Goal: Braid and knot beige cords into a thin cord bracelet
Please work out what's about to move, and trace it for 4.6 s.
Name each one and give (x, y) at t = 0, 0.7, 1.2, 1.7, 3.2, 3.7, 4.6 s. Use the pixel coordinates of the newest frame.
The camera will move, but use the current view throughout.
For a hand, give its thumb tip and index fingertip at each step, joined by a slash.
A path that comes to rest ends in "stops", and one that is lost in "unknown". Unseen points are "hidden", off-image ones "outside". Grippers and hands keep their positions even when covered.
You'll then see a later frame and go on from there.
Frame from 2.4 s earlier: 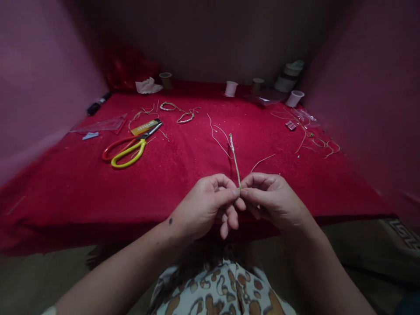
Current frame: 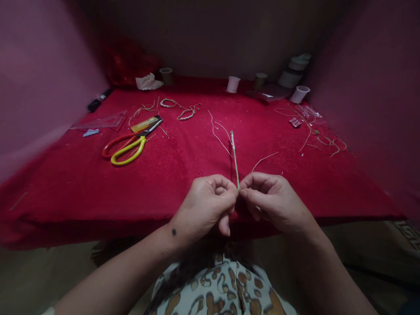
right hand: (239, 191)/(243, 195) (268, 197)/(266, 203) (249, 205)/(241, 207) (257, 184)/(250, 183) (240, 184)/(247, 195) (240, 168)/(231, 177) (249, 167)/(242, 168)

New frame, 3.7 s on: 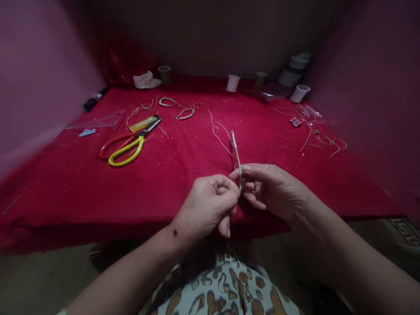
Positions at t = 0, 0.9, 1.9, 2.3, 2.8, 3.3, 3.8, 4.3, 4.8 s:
right hand: (242, 169)/(233, 178) (252, 168)/(244, 168) (250, 182)/(243, 177) (251, 182)/(243, 177) (251, 183)/(244, 179) (253, 182)/(244, 176) (247, 184)/(244, 179) (245, 188)/(241, 187) (244, 194)/(242, 194)

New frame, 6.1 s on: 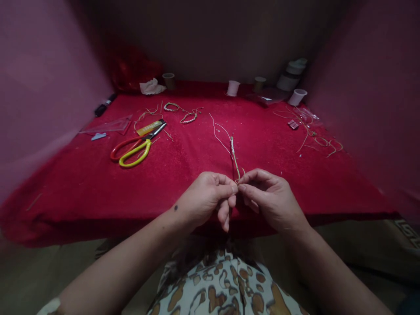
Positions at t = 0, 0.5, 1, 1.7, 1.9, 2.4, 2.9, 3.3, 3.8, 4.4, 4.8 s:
right hand: (239, 185)/(241, 185) (240, 185)/(243, 183) (243, 185)/(243, 183) (246, 182)/(248, 180) (247, 180)/(250, 178) (248, 181)/(248, 180) (248, 184)/(245, 184) (249, 188)/(242, 187) (242, 185)/(241, 188) (240, 181)/(243, 189) (239, 186)/(239, 183)

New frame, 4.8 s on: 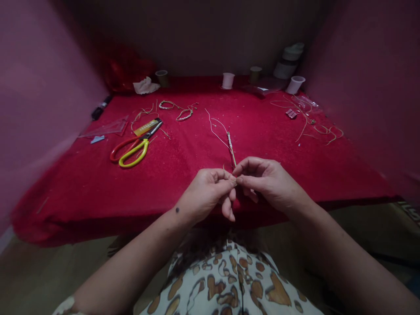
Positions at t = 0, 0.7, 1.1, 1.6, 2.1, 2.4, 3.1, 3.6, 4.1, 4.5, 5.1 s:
left hand: (239, 182)/(236, 193) (240, 183)/(239, 189) (239, 182)/(240, 188) (238, 182)/(240, 188) (238, 184)/(239, 188) (239, 185)/(242, 185) (237, 181)/(238, 180) (236, 181)/(237, 179) (236, 181)/(235, 180) (237, 180)/(236, 179) (239, 182)/(235, 183)
right hand: (235, 179)/(236, 176) (235, 181)/(239, 180) (238, 176)/(242, 179) (236, 177)/(242, 179) (235, 174)/(242, 178) (235, 175)/(241, 178) (242, 173)/(243, 171) (251, 180)/(246, 180) (247, 189)/(244, 183) (245, 181)/(242, 176) (236, 182)/(238, 183)

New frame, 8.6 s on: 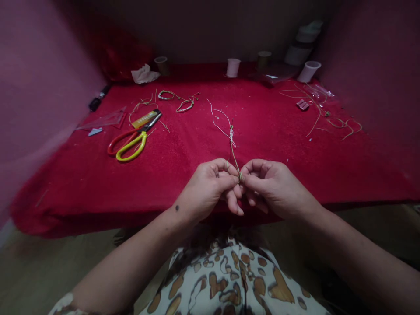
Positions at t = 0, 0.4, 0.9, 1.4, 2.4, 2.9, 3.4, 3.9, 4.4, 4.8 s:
right hand: (239, 181)/(242, 179) (239, 179)/(242, 179) (237, 175)/(241, 177) (239, 176)/(241, 179) (240, 179)/(241, 178) (244, 180)/(242, 181) (243, 178)/(246, 178) (245, 175)/(248, 177) (244, 179)/(247, 182) (250, 178)/(252, 168)

